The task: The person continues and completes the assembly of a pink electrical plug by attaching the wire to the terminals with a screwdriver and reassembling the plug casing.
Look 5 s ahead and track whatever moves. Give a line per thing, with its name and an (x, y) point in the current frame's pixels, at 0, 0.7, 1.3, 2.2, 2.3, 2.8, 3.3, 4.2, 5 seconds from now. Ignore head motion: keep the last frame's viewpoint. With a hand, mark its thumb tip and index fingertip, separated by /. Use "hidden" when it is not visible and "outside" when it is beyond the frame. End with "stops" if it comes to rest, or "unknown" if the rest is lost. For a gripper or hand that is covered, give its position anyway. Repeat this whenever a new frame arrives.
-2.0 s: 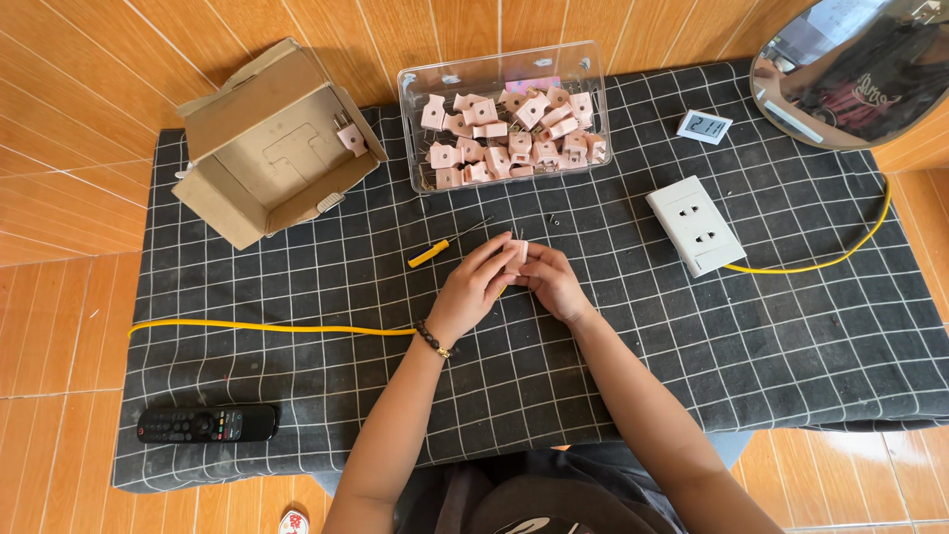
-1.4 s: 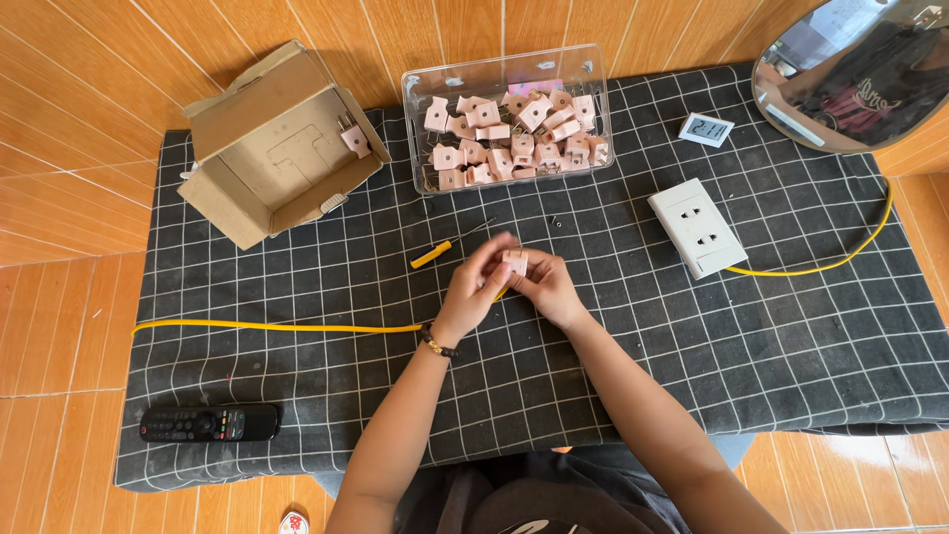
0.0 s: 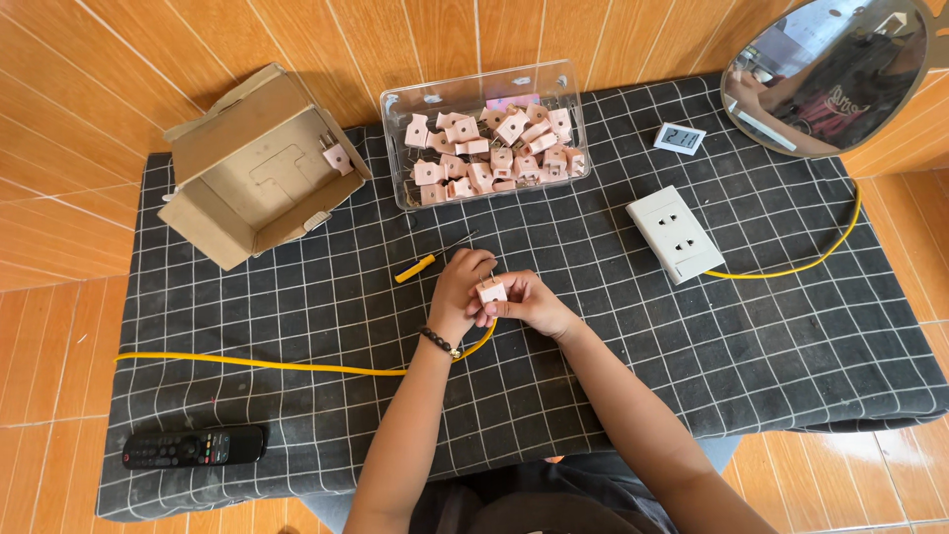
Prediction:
pink electrical plug: (491, 292) (489, 293) (496, 273) (500, 263) (500, 263) (502, 261) (500, 262) (499, 267) (471, 260)
yellow plug cable: (304, 366) (302, 366) (307, 358) (296, 341) (295, 341) (297, 336) (298, 338) (295, 343) (304, 349)
left hand: (503, 276)/(502, 260) (495, 259)/(487, 260) (473, 253)/(470, 251) (495, 265)/(495, 262) (499, 266)/(497, 262) (497, 268)/(491, 268) (499, 272)/(492, 272) (494, 272)/(492, 248) (471, 249)/(468, 234)
right hand: (474, 310)/(470, 304) (478, 311)/(471, 304) (483, 285)/(473, 271) (485, 273)/(488, 242) (486, 273)/(488, 241) (490, 271)/(498, 244) (493, 271)/(491, 251) (484, 276)/(486, 259) (516, 257)/(516, 240)

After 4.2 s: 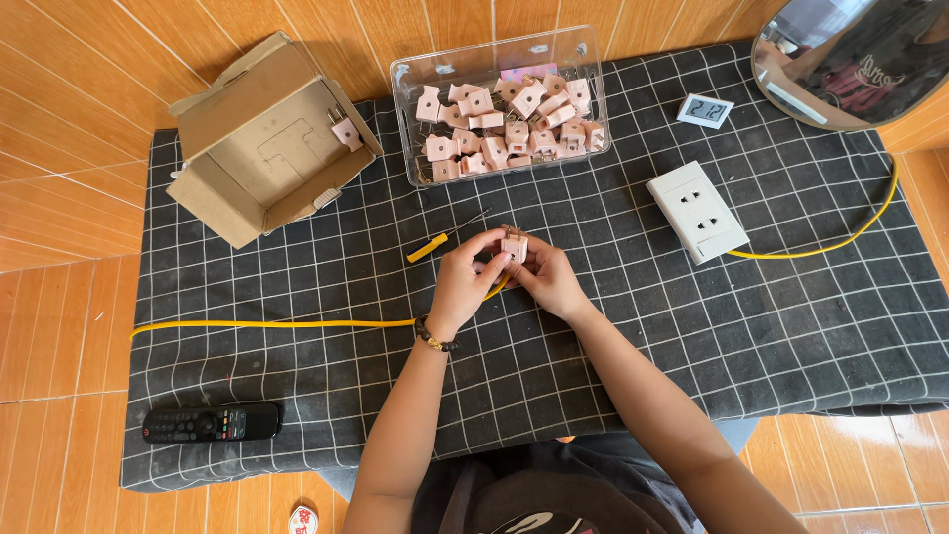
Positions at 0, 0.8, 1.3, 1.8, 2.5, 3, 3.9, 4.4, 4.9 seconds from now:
pink electrical plug: (513, 248) (484, 240) (495, 243) (506, 251) (506, 251) (505, 247) (556, 208) stops
yellow plug cable: (307, 323) (316, 329) (314, 330) (316, 328) (313, 325) (316, 328) (340, 300) stops
yellow-handled screwdriver: (440, 240) (440, 240) (440, 240) (440, 240) (440, 240) (440, 240) (497, 244) stops
left hand: (507, 252)/(506, 228) (484, 229)/(481, 213) (497, 237)/(493, 220) (510, 246)/(504, 228) (507, 247)/(504, 228) (500, 238)/(500, 223) (500, 254)/(499, 241) stops
right hand: (497, 257)/(499, 240) (530, 237)/(530, 220) (514, 249)/(513, 242) (523, 241)/(524, 239) (520, 240)/(507, 244) (498, 252)/(495, 241) (549, 215)/(545, 210) (546, 219)/(550, 210) (538, 223)/(548, 213)

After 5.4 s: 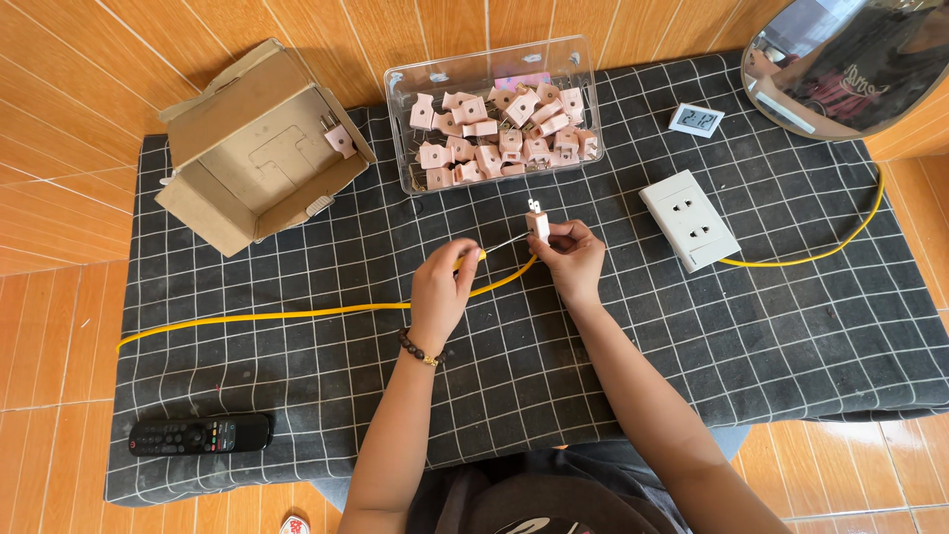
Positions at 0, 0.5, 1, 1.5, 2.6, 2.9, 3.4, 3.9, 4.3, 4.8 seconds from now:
pink electrical plug: (537, 225) (538, 224) (541, 223) (539, 224) (537, 223) (539, 224) (540, 223) (539, 223) (536, 224) (562, 228)
yellow-handled screwdriver: (480, 254) (479, 251) (483, 249) (480, 250) (481, 251) (480, 249) (481, 248) (480, 251) (464, 243) (446, 250)
left hand: (477, 250)/(476, 244) (474, 252)/(470, 234) (475, 255)/(485, 243) (464, 245)/(466, 230) (481, 254)/(488, 238) (469, 245)/(476, 229) (471, 246)/(481, 231) (474, 243)/(481, 239) (461, 245)/(466, 226) (561, 317)/(568, 310)
right hand: (521, 236)/(540, 228) (521, 233)/(541, 227) (524, 230)/(542, 224) (523, 231)/(540, 223) (524, 229)/(540, 221) (523, 228)/(540, 219) (523, 229)/(539, 220) (520, 225)/(536, 218) (525, 227)/(537, 217) (564, 216)/(560, 181)

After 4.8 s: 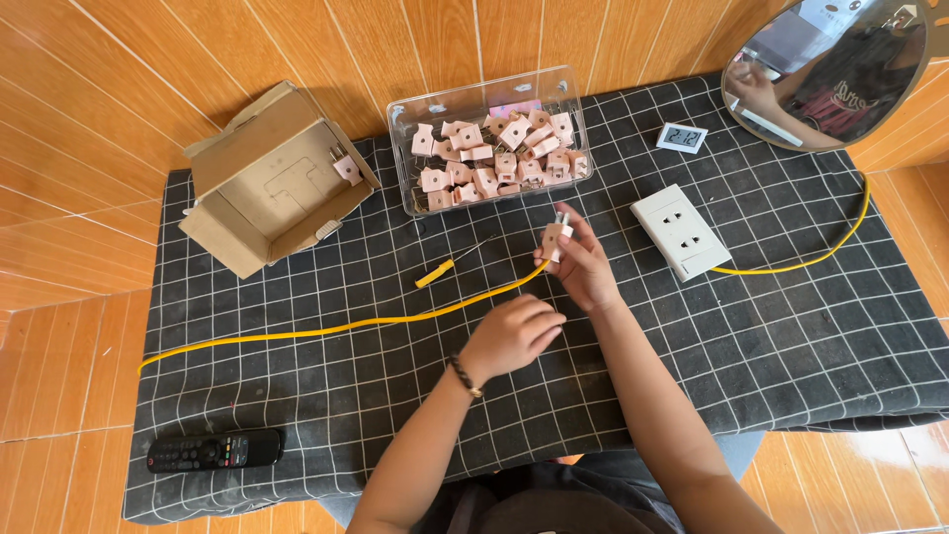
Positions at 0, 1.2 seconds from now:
pink electrical plug: (556, 242) (503, 268)
yellow plug cable: (348, 326) (334, 359)
left hand: (559, 327)/(566, 321) (509, 281)/(502, 258)
right hand: (557, 230)/(553, 198) (632, 233)/(664, 221)

